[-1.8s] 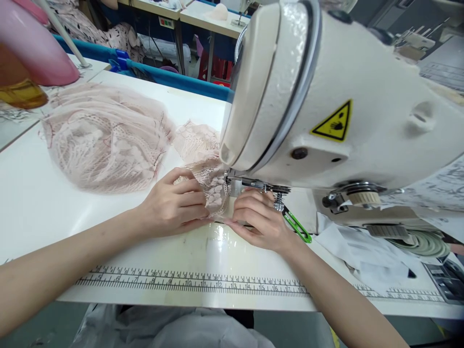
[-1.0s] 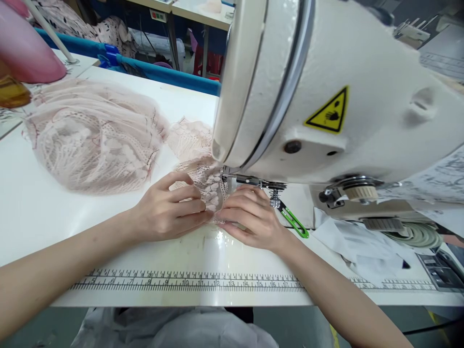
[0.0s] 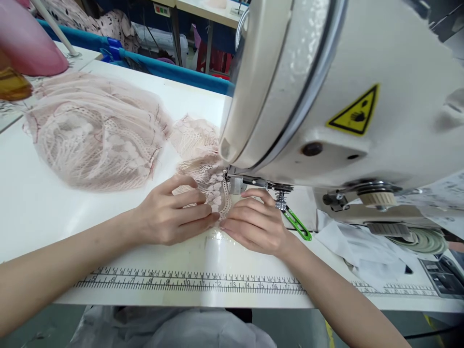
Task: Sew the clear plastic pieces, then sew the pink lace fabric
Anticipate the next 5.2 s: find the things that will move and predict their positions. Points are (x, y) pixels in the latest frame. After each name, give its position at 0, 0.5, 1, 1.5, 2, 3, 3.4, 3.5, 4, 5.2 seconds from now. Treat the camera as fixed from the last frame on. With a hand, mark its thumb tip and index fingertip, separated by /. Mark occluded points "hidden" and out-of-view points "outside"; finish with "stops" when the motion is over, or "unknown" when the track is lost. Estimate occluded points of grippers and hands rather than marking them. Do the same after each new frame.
left hand: (213, 213)/(209, 220) (211, 218)/(209, 226) (210, 218)/(207, 227) (210, 216)/(213, 215) (181, 220)/(188, 214) (211, 214)/(212, 218) (212, 215)/(214, 219) (213, 215)/(215, 219) (213, 215)/(214, 220) (212, 216)/(219, 214)

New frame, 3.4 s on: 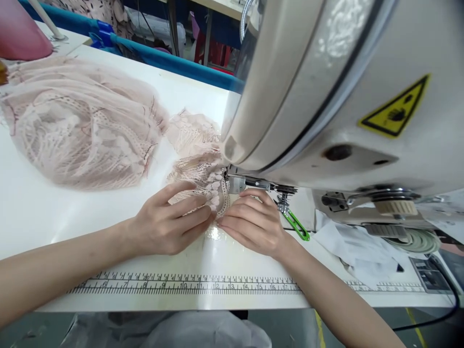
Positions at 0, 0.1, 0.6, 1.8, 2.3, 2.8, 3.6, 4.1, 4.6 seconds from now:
pink lace fabric piece: (203, 176) (202, 176) (202, 176) (202, 174) (198, 169) (199, 170) (197, 167) (200, 168) (198, 164)
left hand: (210, 216)/(212, 220) (211, 216)/(214, 220) (212, 216)/(213, 222) (211, 217)/(218, 215) (211, 220)/(228, 191) (206, 218)/(227, 193) (207, 216)/(227, 190) (211, 214)/(229, 189) (209, 214)/(232, 188)
right hand: (222, 220)/(222, 225) (222, 220)/(222, 226) (220, 224)/(221, 224) (220, 223)/(221, 228) (215, 224)/(218, 227) (214, 223)/(216, 229) (217, 219)/(218, 226) (227, 215)/(225, 218) (234, 207)/(238, 205)

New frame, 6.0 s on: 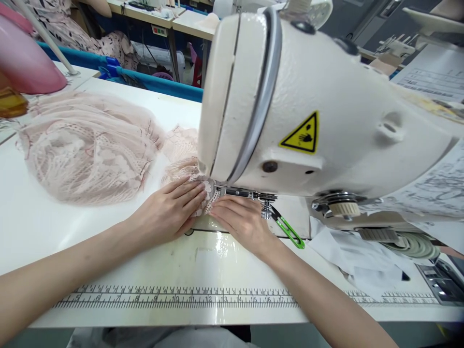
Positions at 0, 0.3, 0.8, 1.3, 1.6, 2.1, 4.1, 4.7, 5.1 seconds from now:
pink lace fabric piece: (187, 168) (187, 167) (187, 164) (188, 163) (186, 165) (187, 163) (189, 160) (187, 149) (187, 149)
left hand: (198, 211)/(209, 197) (200, 212)/(209, 195) (203, 214)/(214, 198) (204, 214)/(215, 195) (206, 213)/(216, 201) (204, 214)/(216, 198) (191, 165)/(198, 162) (102, 171)/(107, 165) (140, 178)/(128, 175)

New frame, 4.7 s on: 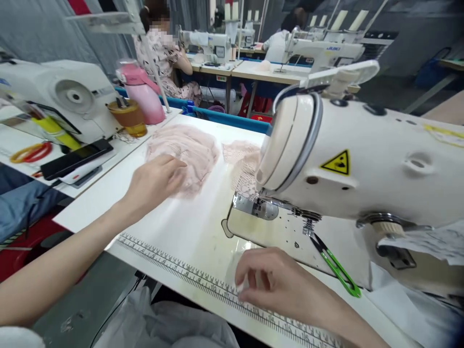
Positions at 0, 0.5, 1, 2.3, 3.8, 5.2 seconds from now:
pink lace fabric piece: (183, 160) (178, 158) (178, 159) (181, 249) (232, 243) (244, 213)
small clear plastic piece: hidden (236, 254) (238, 254) (255, 221) hidden hidden
left hand: (184, 173)/(186, 169) (202, 182)/(194, 178) (206, 181)/(200, 178) (209, 203)/(197, 201) (246, 228)/(259, 212) (236, 244)/(233, 233)
right hand: (239, 295)/(243, 296) (236, 252)/(238, 258) (237, 251)/(239, 257) (258, 223)/(256, 222) (276, 227)/(263, 208) (254, 242)/(256, 244)

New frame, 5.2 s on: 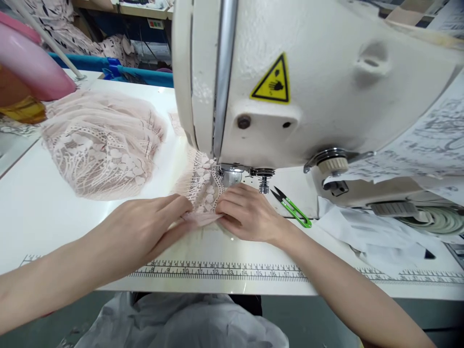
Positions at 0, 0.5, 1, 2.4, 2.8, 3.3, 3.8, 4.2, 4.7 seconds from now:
pink lace fabric piece: (199, 189) (203, 189) (199, 186) (200, 182) (202, 180) (199, 181) (196, 178) stops
left hand: (193, 225)/(191, 214) (216, 227)/(207, 215) (198, 211)/(205, 213) (213, 223)/(218, 190) (215, 215)/(221, 190) (207, 215)/(208, 198) (198, 199)/(205, 193) (205, 202)/(212, 184) (208, 204)/(220, 185)
right hand: (219, 214)/(222, 216) (229, 207)/(221, 215) (225, 207)/(214, 201) (223, 205)/(217, 202) (227, 199)/(221, 196) (219, 204)/(212, 202) (217, 198)/(212, 199) (224, 195)/(216, 194) (231, 189)/(220, 187)

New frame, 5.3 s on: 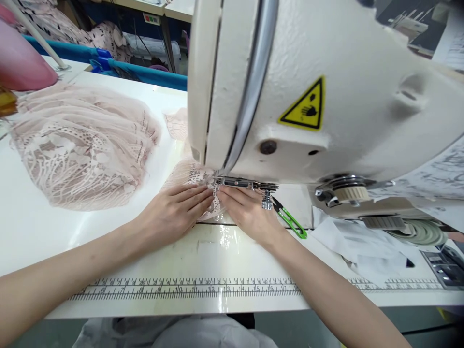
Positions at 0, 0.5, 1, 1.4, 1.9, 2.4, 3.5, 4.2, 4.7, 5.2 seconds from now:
pink lace fabric piece: (193, 184) (189, 177) (188, 175) (188, 173) (189, 172) stops
left hand: (201, 209)/(217, 200) (197, 206)/(216, 194) (199, 208)/(216, 192) (202, 208)/(216, 190) (204, 208)/(218, 190) (206, 207)/(219, 195) (195, 201)/(210, 193) (200, 205)/(219, 194) (203, 204)/(219, 190) (204, 204)/(218, 190)
right hand: (228, 200)/(218, 195) (219, 205)/(210, 209) (223, 204)/(212, 209) (225, 202)/(215, 205) (230, 197)/(222, 198) (232, 195)/(225, 193) (220, 203)/(211, 205) (217, 204)/(210, 210) (220, 203)/(213, 207) (226, 198)/(219, 198)

